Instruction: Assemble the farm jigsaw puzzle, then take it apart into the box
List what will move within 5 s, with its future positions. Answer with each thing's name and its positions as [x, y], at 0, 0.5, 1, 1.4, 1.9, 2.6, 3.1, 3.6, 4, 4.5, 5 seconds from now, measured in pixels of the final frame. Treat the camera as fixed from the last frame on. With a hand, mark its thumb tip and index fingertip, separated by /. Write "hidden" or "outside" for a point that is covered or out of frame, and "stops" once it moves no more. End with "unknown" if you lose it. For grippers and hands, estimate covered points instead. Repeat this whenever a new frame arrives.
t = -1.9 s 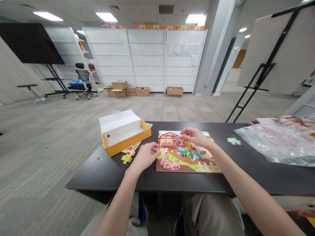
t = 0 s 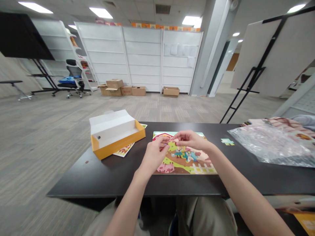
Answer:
yellow cardboard box with white lid: [117, 136] [117, 136] [117, 136] [117, 136] [117, 136] [117, 136] [117, 136] [117, 136] [116, 132] [132, 123] [172, 127]
yellow-green puzzle piece: [172, 146] [189, 135] [188, 145] [187, 145] hidden hidden hidden hidden hidden hidden hidden
light blue puzzle piece: [227, 142] [227, 142] [227, 142] [227, 142] [226, 142] [218, 135] [182, 133] [185, 134] hidden hidden hidden
left hand: [168, 146]/[170, 142] [159, 150]/[158, 148] [164, 150]/[164, 150] [190, 164]/[191, 162] [192, 163]/[190, 163] [182, 163]/[180, 164] [182, 163]/[179, 163] [176, 160]/[175, 161] [127, 142]/[126, 136] [130, 137]/[134, 133] [168, 142]/[175, 140]
right hand: [177, 142]/[174, 139] [193, 135]/[194, 133] [192, 156]/[190, 152] [192, 157]/[192, 152] [221, 137]/[221, 136] [215, 131]/[217, 129] [184, 132]/[185, 131] [184, 134]/[183, 135] [184, 134]/[182, 134] [185, 135]/[182, 134] [188, 139]/[186, 137]

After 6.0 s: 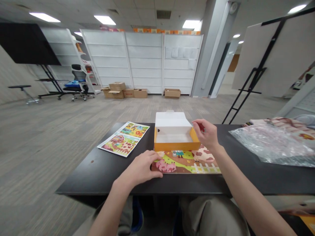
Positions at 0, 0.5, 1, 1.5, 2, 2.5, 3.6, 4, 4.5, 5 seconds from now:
pink pig corner puzzle piece: [159, 166] [160, 166] [160, 164] [159, 165] [157, 164] [158, 157] hidden hidden hidden hidden
pink and green puzzle piece: [171, 168] [171, 168] [171, 168] [171, 168] [171, 168] [171, 168] [171, 165] [171, 165] [171, 166] [172, 161]
left hand: [161, 174]/[162, 162] [160, 173]/[163, 160] [159, 171]/[164, 159] [158, 173]/[162, 162] [159, 172]/[162, 161] [159, 162]/[161, 150] [172, 171]/[173, 162] [172, 171]/[173, 162] [171, 175]/[171, 164] [170, 169]/[171, 160]
right hand: [195, 124]/[193, 125] [170, 173]/[169, 167] [165, 171]/[163, 164] [165, 170]/[162, 166] [163, 168]/[164, 166] [163, 158]/[161, 160] [174, 163]/[174, 163] [173, 165]/[173, 164] [176, 160]/[173, 163] [172, 161]/[172, 157]

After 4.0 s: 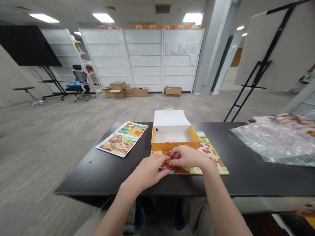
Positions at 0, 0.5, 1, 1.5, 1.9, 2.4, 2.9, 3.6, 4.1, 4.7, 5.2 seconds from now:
pink and green puzzle piece: [169, 165] [169, 166] [169, 161] [174, 135] [172, 140] [172, 140] [172, 140] [172, 140] hidden hidden hidden
brown and green puzzle piece: hidden hidden hidden [180, 169] [183, 167] [186, 164] [186, 164] [183, 158] [177, 135] [176, 140] hidden
left hand: [169, 172]/[170, 162] [168, 175]/[169, 164] [168, 170]/[169, 161] [172, 166]/[173, 161] [187, 179]/[184, 165] [186, 170]/[184, 165] [183, 175]/[185, 165] [179, 160]/[180, 160] [176, 155]/[179, 151] [199, 178]/[193, 166] [196, 170]/[191, 166]
right hand: [170, 165]/[171, 164] [174, 160]/[171, 163] [169, 162]/[169, 157] [175, 133]/[173, 130] [180, 134]/[179, 132] [184, 156]/[188, 161] [182, 158]/[185, 156] [181, 152]/[185, 154] [180, 130]/[182, 130] [193, 137]/[193, 137] [194, 160]/[197, 158]

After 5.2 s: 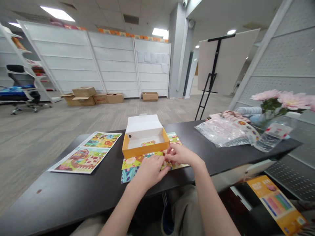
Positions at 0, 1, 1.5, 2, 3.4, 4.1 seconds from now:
green fence puzzle piece: [166, 163] [137, 140] hidden hidden hidden hidden
white fence puzzle piece: hidden [176, 163] [176, 163] [177, 160] [144, 139] hidden
left hand: [167, 168]/[163, 165] [140, 140]/[137, 138] [178, 171]/[176, 161] [177, 163]/[176, 157] [144, 143]/[144, 138] [168, 158]/[168, 152]
right hand: [166, 159]/[168, 156] [178, 148]/[179, 151] [177, 150]/[177, 152] [177, 152]/[179, 157] [179, 150]/[181, 151] [186, 165]/[186, 156]

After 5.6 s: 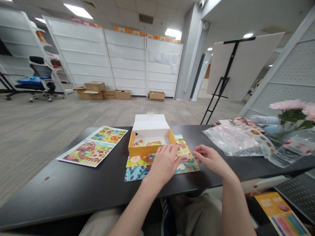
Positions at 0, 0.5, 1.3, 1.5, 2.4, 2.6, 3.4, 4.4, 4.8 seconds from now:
fence corner puzzle piece: [183, 156] [161, 140] hidden hidden hidden hidden hidden hidden hidden
cow-spotted puzzle piece: hidden [187, 157] [186, 153] [185, 153] [157, 142] hidden hidden hidden hidden
left hand: [181, 157]/[180, 149] [163, 144]/[164, 139] [182, 165]/[181, 161] [182, 165]/[182, 156] [160, 144]/[159, 143] [174, 163]/[172, 160] [175, 162]/[175, 157] [159, 166]/[157, 163] [148, 151]/[149, 143]
right hand: [193, 153]/[194, 155] [189, 157]/[191, 157] [191, 151]/[189, 150] [190, 149]/[190, 148] [183, 154]/[183, 157] [183, 154]/[183, 157] [180, 156]/[177, 154] [171, 137]/[172, 137] [173, 158]/[175, 158]

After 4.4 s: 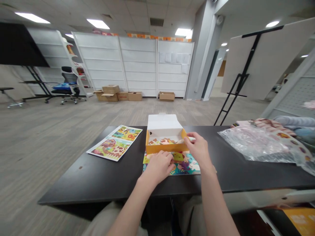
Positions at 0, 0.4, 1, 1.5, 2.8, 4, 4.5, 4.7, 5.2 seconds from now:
yellow cardboard box with white lid: [166, 136] [166, 135] [136, 128] [129, 136] [129, 139] stops
pink and yellow-green puzzle piece: hidden hidden hidden [182, 157] [163, 139] hidden hidden hidden hidden
left hand: [173, 165]/[171, 162] [163, 150]/[164, 143] [130, 144]/[129, 142] [126, 150]/[125, 147] [164, 146]/[161, 138] [166, 164]/[165, 161] [169, 163]/[169, 155] [169, 164]/[170, 155] [168, 160]/[171, 151]
right hand: [185, 137]/[185, 137] [187, 158]/[189, 158] [185, 162]/[188, 160] [185, 161]/[189, 160] [181, 148]/[182, 150] [177, 163]/[178, 165] [173, 162]/[178, 162] [173, 162]/[177, 162] [173, 156]/[176, 155]

